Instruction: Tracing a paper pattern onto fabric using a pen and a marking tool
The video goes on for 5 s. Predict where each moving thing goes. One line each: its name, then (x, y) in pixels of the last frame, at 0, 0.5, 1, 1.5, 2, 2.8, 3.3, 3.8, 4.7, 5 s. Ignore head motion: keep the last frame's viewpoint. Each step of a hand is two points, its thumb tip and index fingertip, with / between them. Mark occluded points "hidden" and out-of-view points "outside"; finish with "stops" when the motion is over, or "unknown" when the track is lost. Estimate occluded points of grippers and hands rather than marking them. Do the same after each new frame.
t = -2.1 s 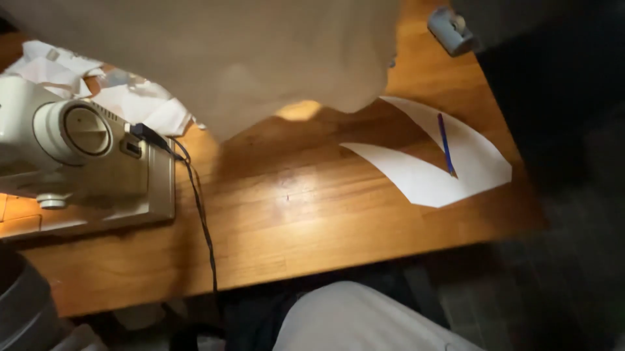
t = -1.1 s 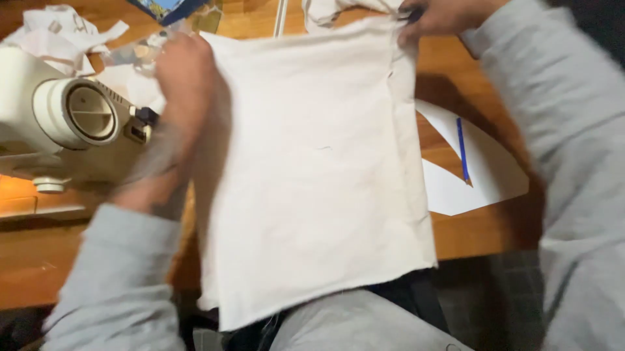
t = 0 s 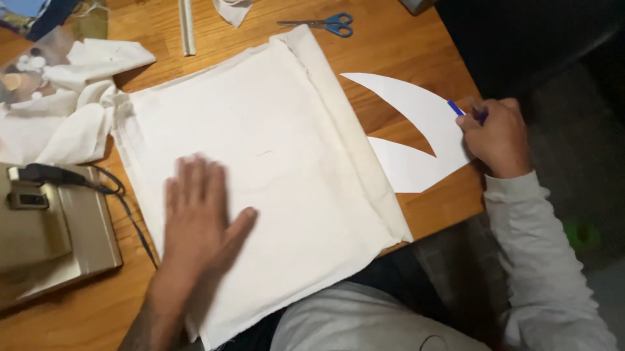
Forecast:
folded cream fabric: (259, 180) (249, 156) (249, 156) (249, 156) (304, 163) (299, 155) (276, 163) (284, 156) (283, 179) (283, 179)
white V-shaped paper pattern: (444, 159) (443, 160) (472, 81) (256, 125) (292, 219) (298, 205) (298, 205) (298, 205) (274, 241) (295, 238)
blue pen: (457, 109) (506, 111) (416, 150) (210, 239) (333, 174) (306, 303) (406, 172) (390, 154) (334, 216) (353, 176)
dark purple thread snips: (479, 114) (439, 121) (393, 129) (337, 138) (380, 144) (340, 227) (371, 188) (399, 153) (344, 228) hidden
left hand: (252, 208)/(217, 161) (381, 103)/(387, 89) (414, 51)/(425, 20) (267, 130)/(268, 130) (248, 154)/(243, 149) (171, 155)/(163, 145) (186, 243)/(171, 249) (253, 253)/(233, 202) (221, 101)/(202, 116) (241, 110)/(235, 103)
right hand: (461, 119)/(474, 114) (467, 122)/(485, 112) (514, 108)/(527, 107) (313, 170)/(326, 92) (373, 160)/(382, 146) (321, 278)/(296, 258) (428, 157)/(432, 160) (383, 161)/(391, 120) (332, 212)/(363, 230) (354, 175)/(375, 172)

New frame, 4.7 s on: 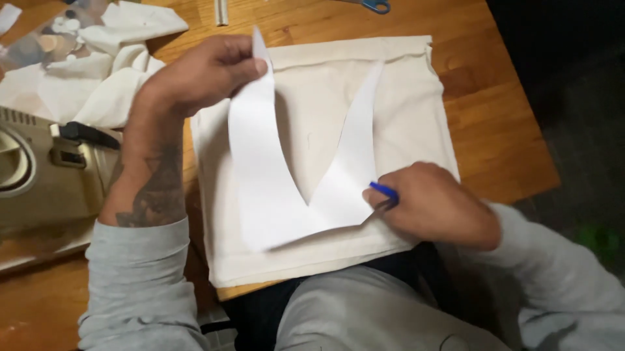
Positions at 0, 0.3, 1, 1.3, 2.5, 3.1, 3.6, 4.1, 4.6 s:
folded cream fabric: (317, 156) (317, 156) (325, 148) (330, 134) (328, 135) (328, 145) stops
white V-shaped paper pattern: (311, 216) (333, 214) stops
blue pen: (384, 191) (405, 152) (444, 7) (425, 54) (478, 214) (497, 220) (492, 205) (505, 220) (484, 238)
dark purple thread snips: (381, 208) hidden hidden hidden (490, 216) (503, 224) (501, 204) (511, 225) (490, 243)
left hand: (266, 71)/(246, 85) (281, 84)/(274, 76) (253, 93)/(231, 80) (282, 94)/(260, 67) (260, 262)/(255, 248) (243, 270)/(243, 259) (229, 271)/(247, 248) (242, 268)/(245, 246) (226, 267)/(241, 254)
right hand: (369, 192)/(401, 212) (391, 157)/(412, 156) (413, 31)/(438, 31) (407, 79)/(422, 73) (477, 215)/(461, 197) (480, 212)/(473, 200) (479, 195)/(465, 182) (478, 204)/(473, 195) (463, 230)/(463, 211)

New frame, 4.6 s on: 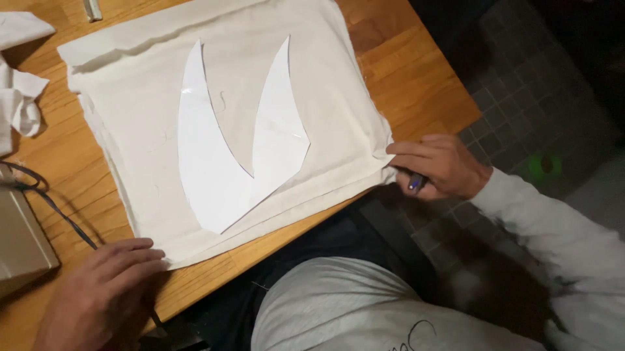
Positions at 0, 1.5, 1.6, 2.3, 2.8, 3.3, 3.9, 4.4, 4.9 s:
folded cream fabric: (236, 122) (235, 110) (236, 106) (231, 117) (241, 124) (234, 115) (237, 121) (231, 128) (232, 137)
blue pen: (415, 182) (434, 167) (438, 163) (418, 185) (415, 189) (417, 181) (414, 184) (430, 184) (423, 190)
dark purple thread snips: (421, 185) (436, 173) (442, 168) (427, 187) (423, 190) (424, 182) (421, 185) (436, 183) (435, 189)
left hand: (153, 282)/(168, 264) (379, 156)/(380, 145) (381, 156)/(380, 146) (391, 155)/(384, 155) (291, 179)/(292, 175) (202, 254)/(196, 253) (163, 270)/(163, 249) (132, 275)/(127, 263) (156, 280)/(153, 267)
right hand: (395, 180)/(390, 160) (413, 151)/(406, 138) (412, 142)/(410, 131) (422, 178)/(396, 165) (407, 181)/(388, 166) (419, 174)/(391, 160) (417, 173)/(390, 163) (415, 164)/(397, 158) (408, 174)/(397, 164)

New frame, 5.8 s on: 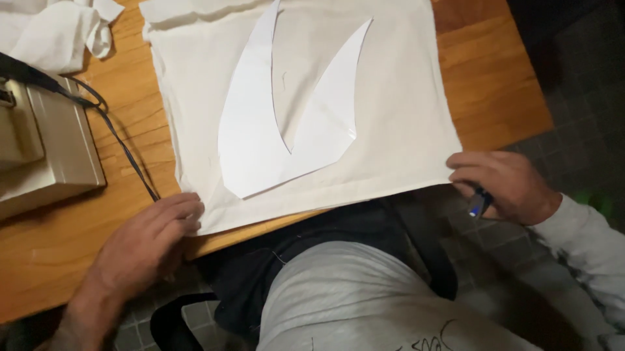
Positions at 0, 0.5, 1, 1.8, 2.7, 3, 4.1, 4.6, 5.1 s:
folded cream fabric: (298, 102) (300, 84) (299, 66) (301, 65) (303, 55) stops
white V-shaped paper pattern: (291, 165) (291, 165) (291, 165) (291, 165) (285, 119) (295, 136) (292, 146) (292, 149) (299, 145)
blue pen: (476, 208) (464, 191) (464, 165) (431, 191) (333, 78) (379, 82) (366, 112) (369, 117) (455, 19)
dark purple thread snips: (484, 201) (469, 194) (426, 198) (355, 204) (330, 70) (380, 72) (367, 107) (372, 112) (456, 15)
left hand: (189, 237)/(194, 224) (195, 217)/(192, 206) (198, 201)/(202, 192) (321, 197)/(324, 153) (250, 113)/(211, 88) (252, 125)/(241, 115) (254, 147)/(226, 115) (255, 150)/(229, 111) (316, 134)/(304, 78)
right hand: (456, 188)/(451, 176) (453, 170)/(441, 156) (467, 156)/(445, 136) (361, 180)/(341, 150) (333, 89)/(360, 44) (361, 93)/(383, 49) (361, 116)/(376, 77) (365, 115)/(373, 84) (454, 40)/(466, 18)

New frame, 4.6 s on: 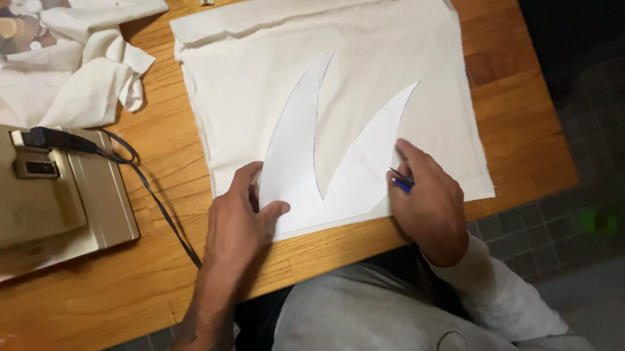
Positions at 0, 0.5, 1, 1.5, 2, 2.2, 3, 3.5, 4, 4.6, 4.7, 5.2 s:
blue pen: (401, 185) (484, 91) hidden hidden hidden hidden hidden (493, 130) stops
dark purple thread snips: (401, 175) (485, 80) hidden hidden hidden hidden hidden hidden (491, 105) stops
left hand: (286, 209)/(259, 167) (346, 196)/(335, 141) (356, 202)/(366, 159) (354, 203)/(363, 159) (351, 203)/(359, 159) (352, 207)/(360, 159) (354, 200)/(361, 155) (371, 159)/(366, 130) (384, 118)/(378, 63) (385, 118)/(378, 62) (384, 117)/(377, 63) (342, 96)/(325, 44)
right hand: (394, 176)/(401, 143) (482, 101)/(495, 78) (380, 21)/(375, 5) outside (275, 162)/(237, 157) (240, 107)/(196, 74) (320, 109)/(291, 70) outside (397, 10)/outside outside (384, 6)/outside (341, 175)/(368, 103)

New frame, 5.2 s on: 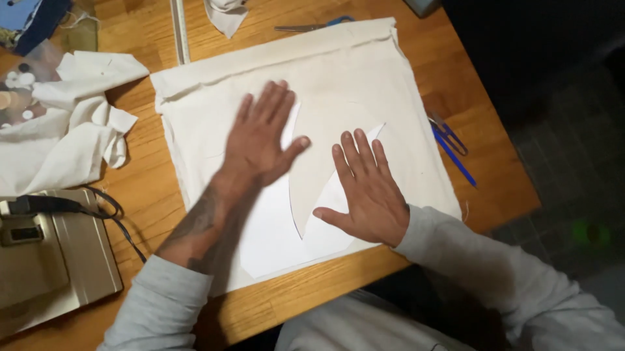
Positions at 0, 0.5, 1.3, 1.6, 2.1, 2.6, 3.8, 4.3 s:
blue pen: (454, 159) (454, 159) (466, 122) (367, 248) (337, 291) (255, 247) (265, 261) (262, 283)
left hand: (311, 143)/(294, 98) (282, 163)/(258, 121) (332, 317)/(299, 268) (317, 312)/(281, 274) (338, 308)/(288, 269) (326, 293)/(297, 267) (258, 276)/(232, 234) (267, 278)/(234, 229)
right hand: (315, 216)/(335, 148) (365, 177)/(381, 136) (457, 156)/(468, 155) (361, 251)/(349, 237) (323, 296)/(300, 275) (245, 262)/(243, 260) (250, 271)/(256, 268) (246, 293)/(248, 292)

